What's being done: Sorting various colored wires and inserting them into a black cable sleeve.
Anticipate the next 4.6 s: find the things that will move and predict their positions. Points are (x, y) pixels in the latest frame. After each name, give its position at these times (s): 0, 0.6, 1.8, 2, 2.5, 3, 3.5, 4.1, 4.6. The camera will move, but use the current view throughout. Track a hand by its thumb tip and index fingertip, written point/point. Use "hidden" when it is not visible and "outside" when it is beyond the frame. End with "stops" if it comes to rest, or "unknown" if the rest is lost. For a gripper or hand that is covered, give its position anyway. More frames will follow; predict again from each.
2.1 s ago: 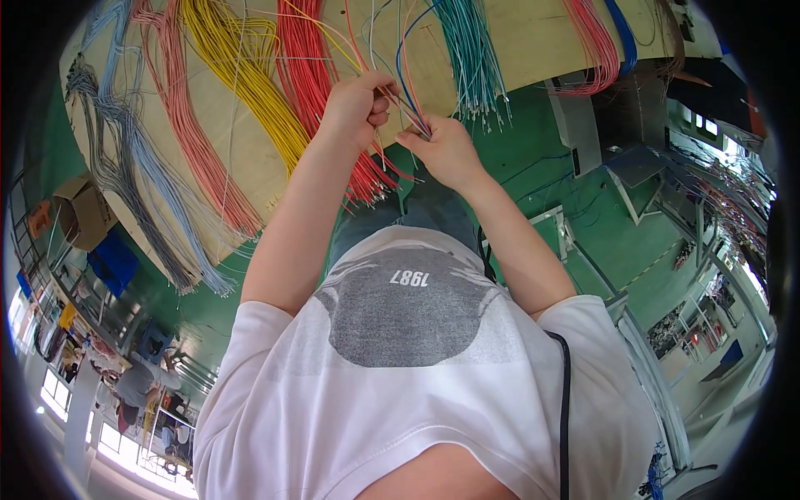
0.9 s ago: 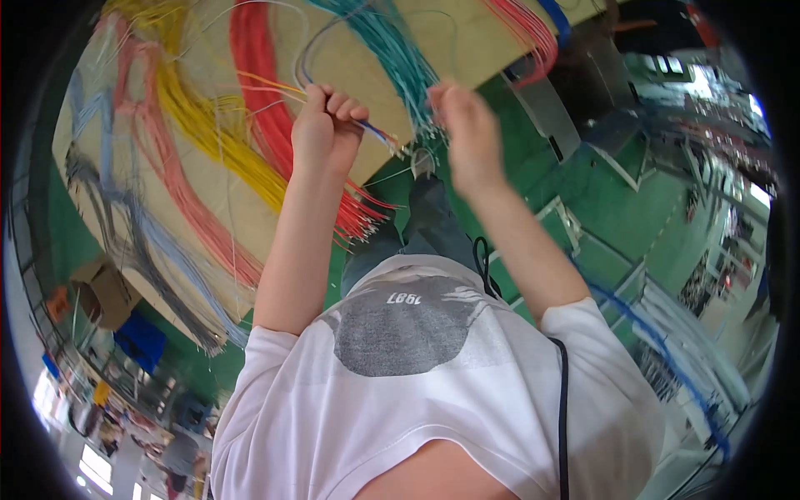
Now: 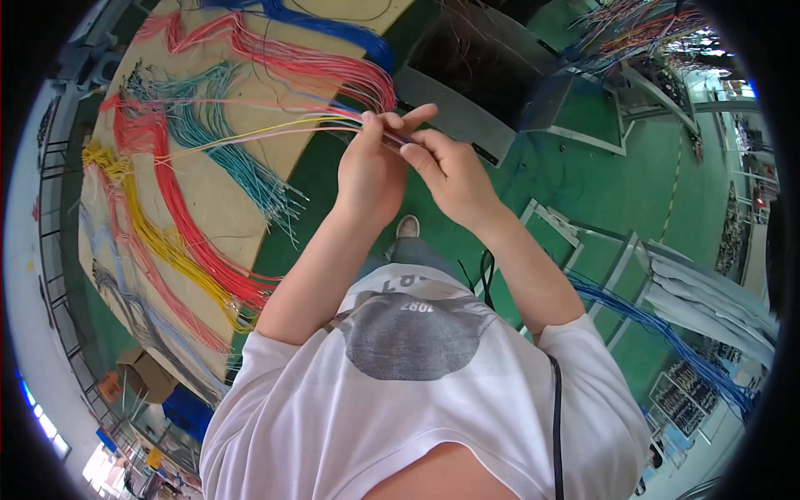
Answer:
multicolored wire bundle: (350, 120) (327, 126) (501, 135) (505, 144) (497, 137) (496, 171) (543, 115) (455, 58) (442, 25)
single blue wire: hidden hidden hidden hidden (661, 353) (597, 213) (561, 170) (520, 139) (488, 55)
left hand: (369, 114)/(401, 125) (346, 117)/(368, 128) (501, 142)/(492, 159) (507, 145)/(502, 160) (505, 143)/(495, 154) (519, 177)/(512, 200) (568, 133)/(577, 145) (483, 4)/(488, 10) outside
right hand: (413, 146)/(410, 148) (381, 150)/(376, 162) (631, 297)/(627, 296) (649, 319)/(642, 323) (648, 317)/(641, 318) (572, 195)/(558, 181) (545, 168)/(514, 169) (530, 386)/(518, 375) (517, 393)/(504, 403)

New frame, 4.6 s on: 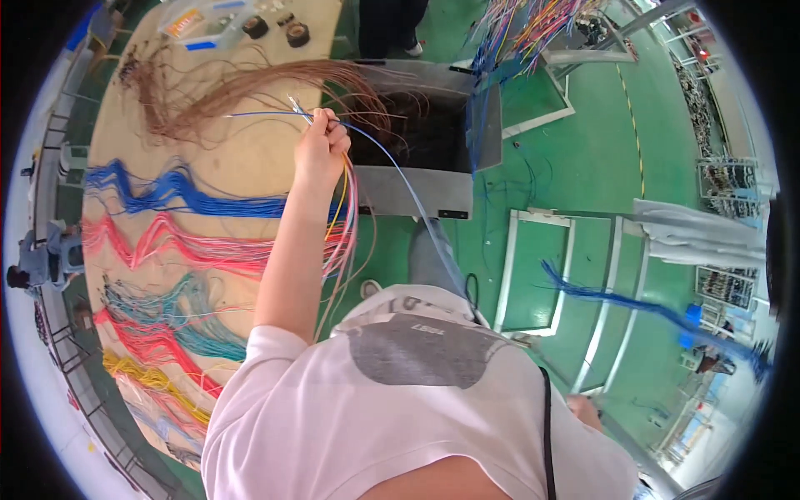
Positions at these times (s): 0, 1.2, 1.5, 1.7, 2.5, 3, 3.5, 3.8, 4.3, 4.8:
multicolored wire bundle: (346, 175) (391, 220) (392, 223) (394, 214) (422, 206) (409, 234) (372, 218) (398, 190) (433, 207) (432, 209)
single blue wire: (406, 181) (380, 193) (383, 196) (384, 184) (435, 172) hidden hidden hidden hidden hidden
black cable sleeve: hidden hidden hidden (437, 176) (472, 135) (464, 166) (503, 170) (593, 195) (589, 203) (565, 171)
left hand: (319, 108)/(331, 117) (399, 220)/(407, 233) (400, 223)/(408, 236) (401, 213)/(409, 226) (430, 208)/(432, 226) (421, 226)/(408, 232) (373, 228)/(387, 241) (397, 209)/(404, 231) (441, 224)/(437, 215) (437, 225)/(440, 207)
right hand: (565, 396)/(558, 407) (423, 188)/(427, 174) (431, 167)/(435, 155) (436, 188)/(434, 176) (456, 134)/(437, 119) (412, 209)/(400, 205) (551, 105)/(517, 153) (436, 220)/(442, 212) (502, 182)/(496, 169) (507, 160)/(478, 169)

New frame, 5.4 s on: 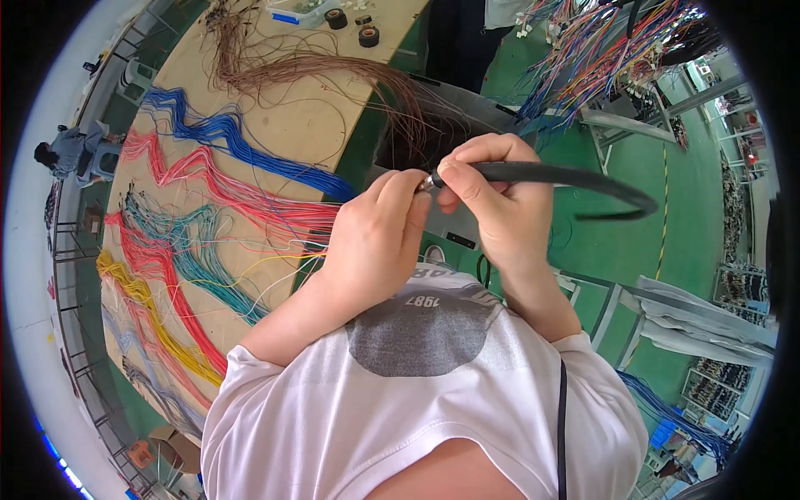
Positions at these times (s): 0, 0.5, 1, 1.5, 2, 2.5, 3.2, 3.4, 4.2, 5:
multicolored wire bundle: (422, 185) (430, 190) (430, 205) (302, 259) (412, 214) (422, 221) (431, 184) (425, 190) (296, 261) (339, 263)
black cable sleeve: (581, 179) (571, 197) (567, 178) (539, 174) (559, 192) (569, 185) (532, 129) (553, 127) (537, 181) (493, 133)
left hand: (421, 200)/(421, 179) (430, 196)/(435, 181) (436, 216)/(439, 195) (464, 263)/(435, 155) (434, 225)/(413, 138) (383, 160)/(432, 194) (426, 188)/(427, 222) (423, 191)/(421, 225) (388, 109)/(444, 145) (390, 149)/(417, 165)
right hand: (462, 163)/(473, 157) (463, 178)/(470, 175) (454, 191)/(464, 184) (429, 221)/(435, 208) (424, 205)/(433, 186) (464, 193)/(473, 174) (483, 128)/(448, 157) (473, 136)/(443, 166) (407, 202)/(414, 202) (404, 183)/(406, 190)

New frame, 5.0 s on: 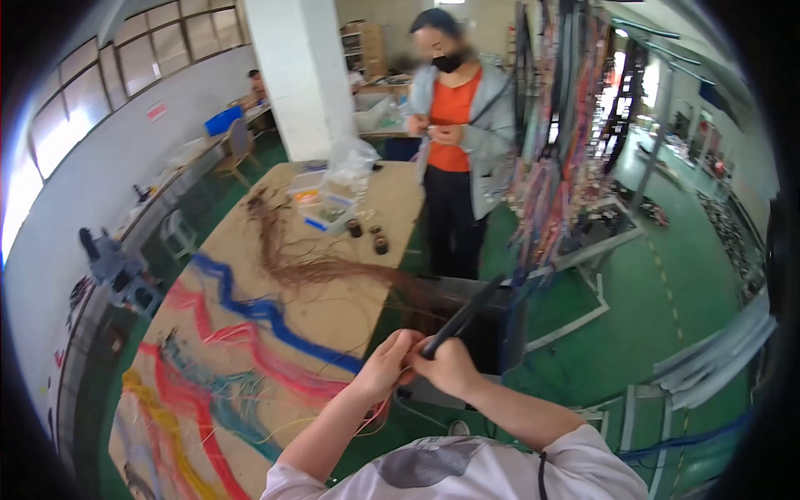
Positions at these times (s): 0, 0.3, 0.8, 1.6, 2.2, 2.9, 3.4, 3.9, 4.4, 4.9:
multicolored wire bundle: (375, 410) (388, 401) (425, 351) (433, 350) (442, 353) (448, 344) (527, 345) (450, 337) (449, 350) (434, 377)
black cable sleeve: (472, 310) (509, 303) (489, 315) (499, 309) (516, 323) (528, 298) (570, 240) (552, 264) (514, 282) (479, 308)
left hand: (407, 331)/(426, 342) (423, 352)/(428, 354) (414, 349)/(416, 353) (424, 350)/(430, 343) (443, 332)/(432, 300) (434, 365)/(429, 383) (475, 382)/(468, 385) (431, 366)/(435, 367) (440, 358)/(447, 366) (425, 372)/(427, 377)
right hand: (418, 353)/(420, 359) (429, 343)/(431, 347) (466, 319)/(447, 331) (478, 318)/(456, 324) (477, 331)/(464, 330) (510, 305)/(486, 311) (638, 217)/(630, 225) (563, 240)/(553, 268) (515, 265)/(505, 306) (474, 301)/(466, 329)

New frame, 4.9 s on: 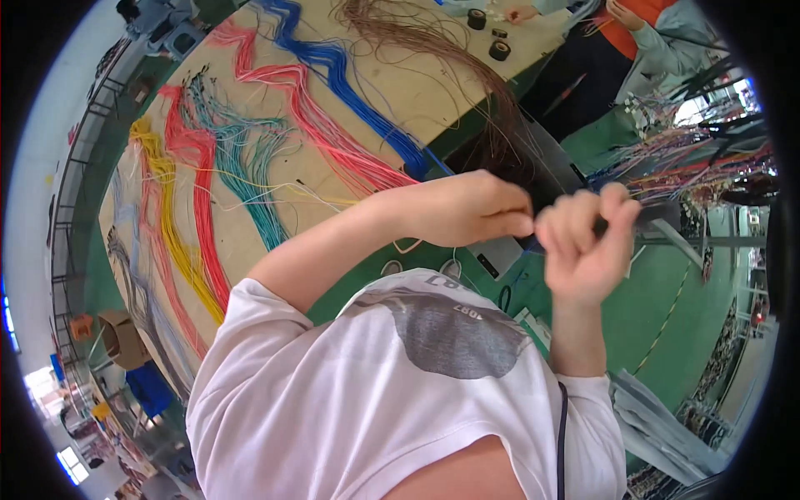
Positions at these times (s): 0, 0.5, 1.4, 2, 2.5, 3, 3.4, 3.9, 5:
multicolored wire bundle: (530, 235) (650, 319) (658, 266) (635, 267) (629, 252) (638, 258) (644, 241) (637, 256) (569, 340)
black cable sleeve: (650, 212) (727, 319) (712, 294) (691, 295) (695, 300) (704, 288) (704, 277) (706, 287) (589, 380)
left hand: (527, 224)/(518, 228) (612, 309)/(583, 309) (638, 259)/(612, 275) (624, 251)/(605, 259) (623, 261)/(616, 251) (611, 253)/(591, 265) (617, 232)/(598, 239) (626, 265)/(600, 270) (567, 333)/(552, 330)
right hand: (649, 200)/(619, 219) (760, 317)/(746, 332) (734, 284)/(715, 294) (725, 287)/(702, 305) (709, 270)/(683, 283) (736, 273)/(714, 294) (745, 265)/(724, 286) (716, 246)/(693, 268) (618, 401)/(613, 398)

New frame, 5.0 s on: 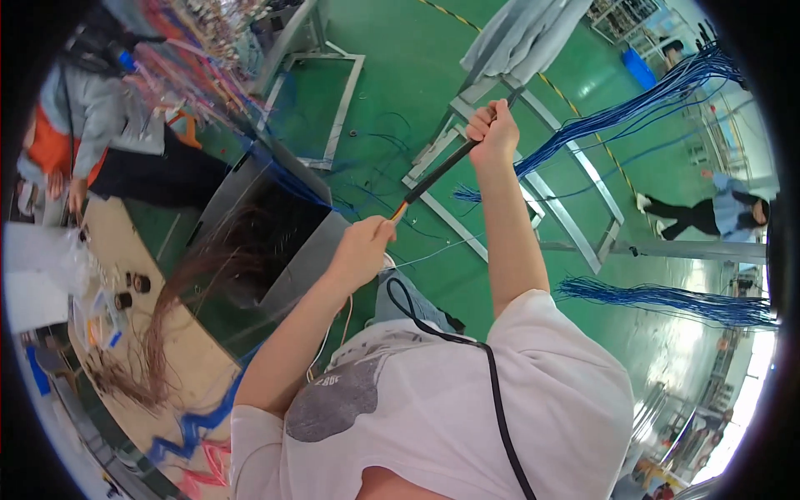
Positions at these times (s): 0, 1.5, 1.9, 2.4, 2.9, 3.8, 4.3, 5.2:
multicolored wire bundle: (398, 215) (372, 232) (366, 250) (432, 178) (424, 170) (557, 112) (583, 146) outside
black cable sleeve: (460, 154) (477, 129) (464, 131) (487, 124) (476, 118) hidden (31, 213) hidden
left hand: (386, 226)/(387, 239) (408, 187)/(409, 203) (421, 188)/(416, 204) (429, 184)/(427, 204) (434, 162)/(432, 180) (113, 142)/(122, 165) unknown
right hand: (491, 101)/(486, 113) (436, 131)/(436, 152) (438, 131)/(441, 153) (465, 116)/(464, 141) (447, 121)/(443, 141) unknown

